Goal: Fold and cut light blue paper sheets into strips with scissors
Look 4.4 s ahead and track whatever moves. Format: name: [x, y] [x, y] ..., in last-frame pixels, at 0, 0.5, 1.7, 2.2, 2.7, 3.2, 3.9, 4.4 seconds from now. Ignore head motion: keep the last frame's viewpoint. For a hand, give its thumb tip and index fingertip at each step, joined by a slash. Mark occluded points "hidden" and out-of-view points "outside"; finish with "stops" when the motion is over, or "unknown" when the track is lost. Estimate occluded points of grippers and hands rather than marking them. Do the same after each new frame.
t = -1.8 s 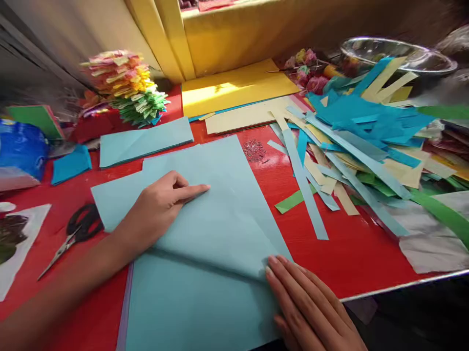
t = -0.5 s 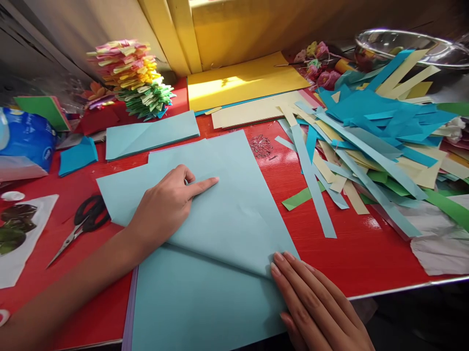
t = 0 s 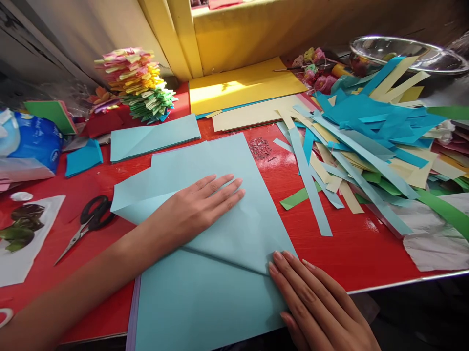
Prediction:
light blue paper sheet with diagonal fold: [216, 226] [200, 206] [215, 221] [215, 218] [212, 217] [213, 218] [201, 197] [212, 208]
left hand: [219, 207]/[245, 197] [275, 291]/[283, 235] [244, 228]/[255, 188] [217, 184]/[219, 165] [201, 179]/[192, 190] [200, 180]/[190, 191] [236, 252]/[254, 230] [225, 286]/[236, 249]
right hand: [284, 305]/[268, 271] [286, 304]/[270, 273] [285, 311]/[271, 272] [283, 311]/[276, 270] [282, 309]/[274, 268] [281, 309]/[274, 268] [286, 314]/[277, 275] [288, 313]/[277, 276]

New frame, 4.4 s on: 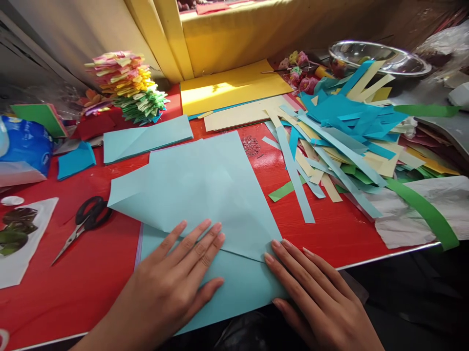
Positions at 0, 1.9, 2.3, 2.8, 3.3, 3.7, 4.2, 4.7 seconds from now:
light blue paper sheet with diagonal fold: [205, 203] [199, 222] [199, 222] [199, 222] [193, 202] [159, 263] [185, 263] [189, 200]
black-handled scissors: [82, 225] [39, 229] [197, 254] [230, 251] [223, 181] [254, 147] [235, 170] [244, 157]
left hand: [220, 272]/[229, 238] [27, 259]/[47, 218] [123, 305]/[154, 258] [168, 267]/[192, 255] [184, 247]/[199, 235] [77, 260]/[104, 259] [172, 213]/[178, 205] [158, 160]/[160, 175]

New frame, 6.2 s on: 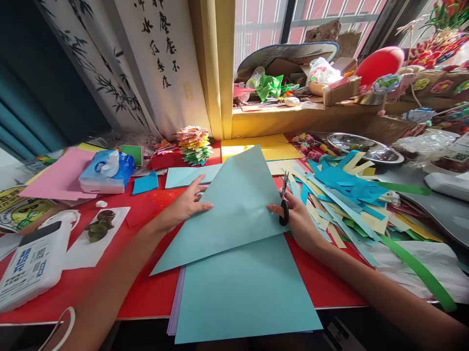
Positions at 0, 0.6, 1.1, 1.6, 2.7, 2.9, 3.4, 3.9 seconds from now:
light blue paper sheet with diagonal fold: [227, 214] [210, 177] [209, 162] [218, 164] [222, 170] [223, 170] [225, 174] [230, 177]
black-handled scissors: [284, 200] [284, 202] [267, 221] [269, 220] [270, 220] stops
left hand: [215, 204]/[210, 178] [194, 180]/[187, 193] [188, 177]/[179, 192] [196, 183]/[187, 195] [200, 185]/[190, 199] [201, 186]/[192, 198] [204, 188]/[195, 199] [208, 191]/[190, 210]
right hand: [270, 205]/[269, 193] [270, 208]/[266, 197] [255, 228]/[250, 224] [258, 228]/[251, 222] [258, 226]/[262, 232] [258, 227]/[264, 233] [259, 227]/[265, 233] [259, 224]/[269, 233]

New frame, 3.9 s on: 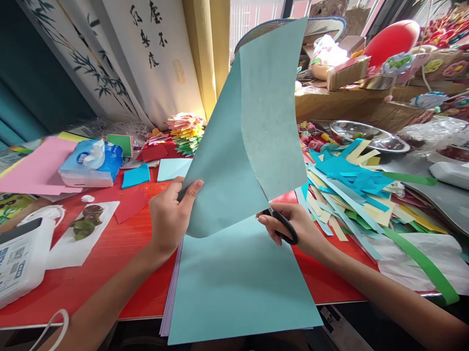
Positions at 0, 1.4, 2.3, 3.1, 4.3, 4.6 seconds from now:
light blue paper sheet with diagonal fold: [226, 168] [233, 177] [234, 181] [238, 189] [239, 192] [244, 197]
black-handled scissors: [273, 212] [277, 209] [278, 208] [280, 207] [279, 206] [283, 205]
left hand: [200, 183]/[181, 204] [208, 188]/[185, 209] [211, 189]/[199, 205] [216, 193]/[208, 205] [219, 195]/[211, 203] [224, 200]/[214, 206]
right hand: [258, 219]/[268, 228] [262, 217]/[279, 228] [261, 215]/[281, 231] [265, 214]/[279, 227] [263, 215]/[281, 226] [265, 211]/[284, 224]

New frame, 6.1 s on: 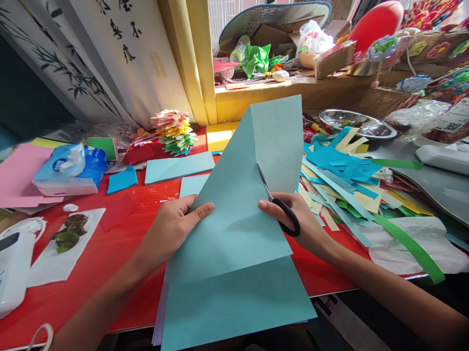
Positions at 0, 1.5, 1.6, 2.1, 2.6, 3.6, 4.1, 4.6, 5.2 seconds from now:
light blue paper sheet with diagonal fold: [233, 214] [233, 230] [233, 230] [236, 239] [239, 249] [239, 270] [239, 278] [234, 287] [241, 304]
black-handled scissors: [273, 199] [274, 197] [273, 197] [277, 195] [277, 195] [279, 193] [277, 194] [265, 206] [249, 228]
left hand: [215, 207]/[210, 214] [223, 217]/[218, 223] [224, 218]/[218, 224] [226, 225]/[225, 226] [231, 232]/[228, 234] [236, 242]/[233, 251] [239, 249]/[235, 257] [233, 224]/[236, 218] [230, 218]/[226, 231]
right hand: [256, 204]/[272, 218] [259, 202]/[274, 218] [258, 203]/[274, 218] [264, 199]/[270, 216] [262, 200]/[270, 215] [264, 199]/[278, 213] [263, 197]/[280, 214] [252, 214]/[267, 231] [236, 240]/[257, 246]

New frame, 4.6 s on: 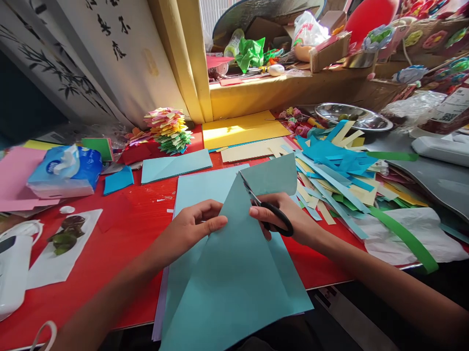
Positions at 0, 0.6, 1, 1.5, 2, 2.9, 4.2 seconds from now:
light blue paper sheet with diagonal fold: [231, 283] [238, 299] [236, 299] [182, 275] [174, 272] [150, 293] [172, 289]
black-handled scissors: [259, 202] [244, 224] [244, 224] [245, 261] [293, 317] [280, 216] [274, 181]
wide light blue paper strip: hidden hidden [250, 199] [256, 207] [256, 207] [110, 216] [129, 239]
left hand: [227, 221]/[232, 215] [225, 215]/[222, 228] [226, 212]/[222, 229] [180, 179]/[183, 190] [232, 244]/[239, 207] [69, 268]/[60, 243] [97, 328]/[72, 332]
right hand: [246, 210]/[262, 227] [231, 237]/[253, 241] [231, 236]/[253, 241] [243, 295]/[235, 277] [324, 324]/outside [293, 224]/[244, 229] [244, 207]/[240, 178]

